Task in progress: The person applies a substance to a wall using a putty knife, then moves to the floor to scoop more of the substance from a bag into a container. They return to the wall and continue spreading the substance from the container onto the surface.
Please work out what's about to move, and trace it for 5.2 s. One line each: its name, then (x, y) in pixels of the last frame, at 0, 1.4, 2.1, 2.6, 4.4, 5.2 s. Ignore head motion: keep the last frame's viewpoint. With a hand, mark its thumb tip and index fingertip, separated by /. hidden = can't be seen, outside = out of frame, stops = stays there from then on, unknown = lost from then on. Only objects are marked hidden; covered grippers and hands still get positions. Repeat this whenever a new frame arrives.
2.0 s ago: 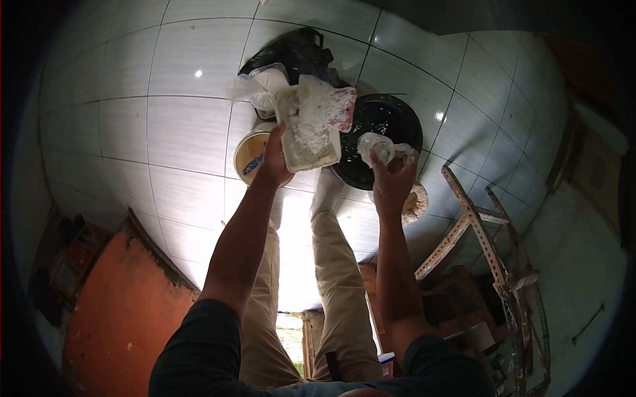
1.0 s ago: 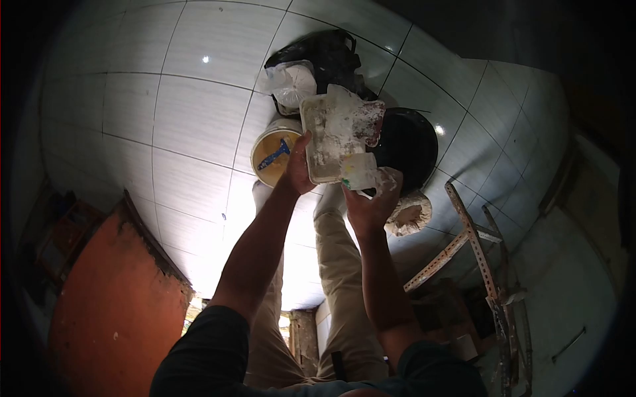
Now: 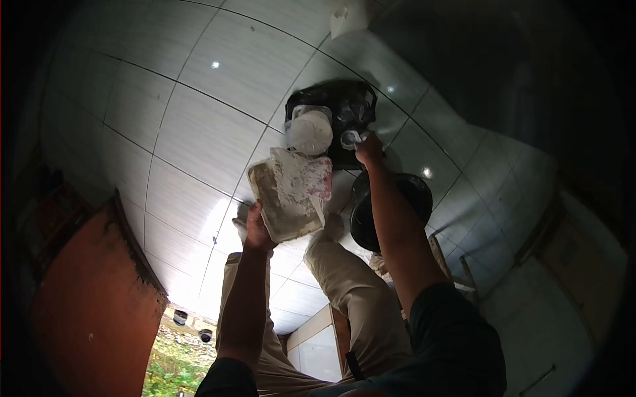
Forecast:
white rectangular plastic tray: (285, 201) hidden hidden outside outside outside
wide plaster-covered putty knife: (302, 178) hidden hidden outside outside outside

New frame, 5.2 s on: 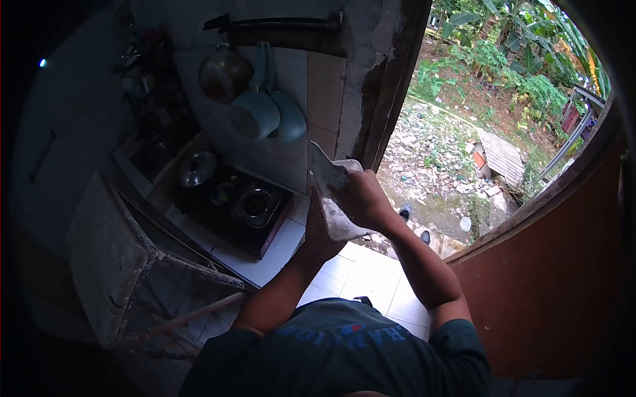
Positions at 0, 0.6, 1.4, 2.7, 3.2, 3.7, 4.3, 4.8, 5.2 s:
white rectangular plastic tray: (341, 201) (344, 203) (332, 203) (310, 209) (317, 215) (307, 215) (304, 220) (302, 221) (293, 222)
wide plaster-covered putty knife: (332, 174) (343, 162) (327, 184) (322, 201) (310, 179) (312, 196) (300, 223) (308, 193) (298, 228)
left hand: (325, 205)/(349, 184) (310, 190)/(345, 182) (300, 194)/(335, 186) (281, 202)/(313, 188) (302, 219)/(314, 194) (291, 215)/(308, 197) (314, 238)/(307, 209) (269, 217)/(301, 201) (264, 221)/(294, 207)
right hand: (334, 185)/(341, 185) (355, 175)/(353, 171) (340, 191)/(337, 186) (337, 200)/(331, 197) (326, 187)/(320, 184) (329, 201)/(321, 198) (319, 221)/(308, 217) (323, 199)/(317, 193) (314, 222)/(306, 218)

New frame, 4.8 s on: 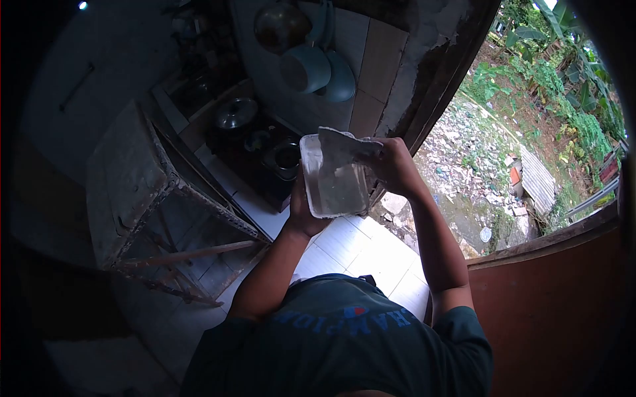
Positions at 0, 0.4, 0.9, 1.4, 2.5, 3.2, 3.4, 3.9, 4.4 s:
white rectangular plastic tray: (334, 176) (324, 175) (313, 174) (298, 171) (310, 179) (301, 167) (304, 167) (305, 165) (288, 155)
wide plaster-covered putty knife: (347, 149) (328, 182) (322, 152) (331, 165) (315, 175) (317, 153) (314, 157) (299, 167) (319, 142)
left hand: (301, 164)/(337, 155) (295, 168)/(329, 161) (284, 165)/(316, 157) (272, 167)/(304, 154) (297, 182)/(309, 160) (270, 163)/(301, 147) (275, 172)/(305, 148) (277, 157)/(305, 146) (269, 161)/(288, 138)
right hand: (360, 158)/(355, 151) (346, 179)/(338, 174) (341, 160)/(337, 156) (338, 173)/(347, 174) (325, 172)/(333, 168) (325, 149)/(332, 145) (325, 149)/(332, 146) (311, 167)/(315, 162) (329, 151)/(329, 148)

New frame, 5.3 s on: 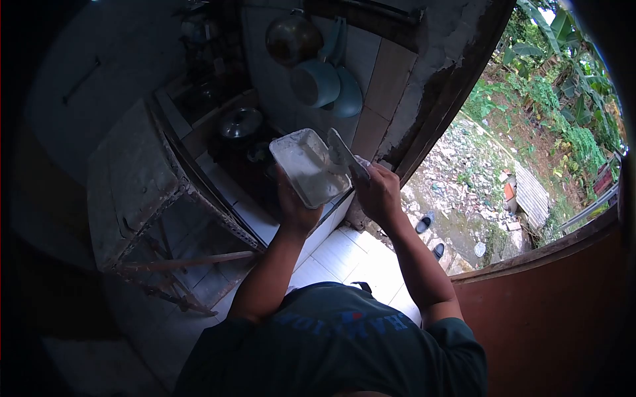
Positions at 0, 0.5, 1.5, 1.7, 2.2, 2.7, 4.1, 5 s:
white rectangular plastic tray: (310, 169) (330, 166) (377, 166) (375, 166) (366, 174) (372, 179) (361, 183) (357, 184)
wide plaster-covered putty knife: (346, 156) (359, 164) (404, 188) (403, 190) (431, 184) (397, 186) (387, 173) (377, 196)
left hand: (305, 176)/(306, 150) (305, 163)/(332, 151) (352, 151)/(381, 149) (348, 151)/(378, 149) (368, 183)/(366, 157) (377, 196)/(380, 165) (337, 171)/(367, 168) (334, 173)/(361, 169)
right hand: (354, 172)/(354, 162) (369, 182)/(368, 174) (410, 217)/(413, 215) (409, 218)/(412, 217) (444, 188)/(436, 192) (411, 184)/(397, 185) (398, 177)/(404, 185) (377, 198)/(381, 211)

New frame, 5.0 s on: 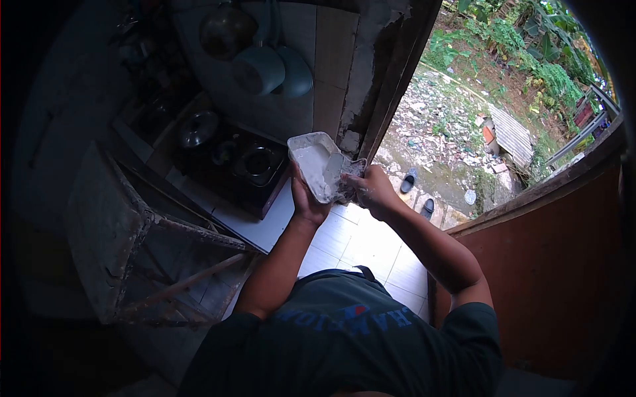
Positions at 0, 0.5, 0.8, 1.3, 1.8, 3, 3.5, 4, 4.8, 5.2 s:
white rectangular plastic tray: (319, 167) (318, 168) (313, 166) (312, 166) (314, 162) (309, 162) (310, 167) (303, 170) (300, 171) (305, 171)
wide plaster-covered putty knife: (343, 176) (334, 144) (325, 157) (345, 136) (322, 157) (316, 158) (320, 160) (291, 170) (303, 157) (294, 167)
left hand: (292, 162)/(320, 150) (294, 170)/(320, 149) (329, 186)/(310, 147) (318, 186)/(309, 152) (309, 170)/(312, 143) (315, 178)/(305, 143) (283, 166)/(309, 148) (274, 169)/(298, 147) (281, 172)/(299, 149) (275, 167)/(296, 148)
right hand: (343, 178)/(352, 191) (343, 156)/(346, 158) (343, 169)/(341, 162) (358, 149)/(357, 148) (330, 149)/(345, 152) (322, 146)/(335, 147) (328, 150)/(339, 147) (298, 167)/(306, 163) (313, 147)/(313, 141) (293, 154)/(295, 147)

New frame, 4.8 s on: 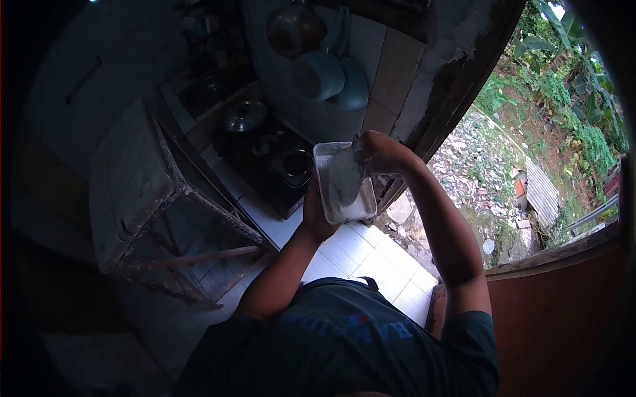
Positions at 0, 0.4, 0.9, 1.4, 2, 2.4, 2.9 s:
white rectangular plastic tray: (344, 183) (348, 184) (339, 175) (336, 177) (327, 175) (310, 174) (279, 185)
wide plaster-covered putty knife: (348, 171) (337, 177) (343, 155) (335, 146) (353, 175) (336, 182) (296, 164)
left hand: (326, 180)/(347, 162) (321, 173)/(344, 160) (308, 164)/(337, 153) (310, 175)/(335, 157) (306, 183)/(327, 158) (286, 177)/(316, 157) (270, 192)/(279, 164)
right hand: (359, 163)/(360, 157) (339, 165)/(343, 159) (350, 153)/(355, 146) (350, 152)/(347, 146) (358, 172)/(370, 175) (339, 177)/(350, 183) (301, 165)/(313, 171)

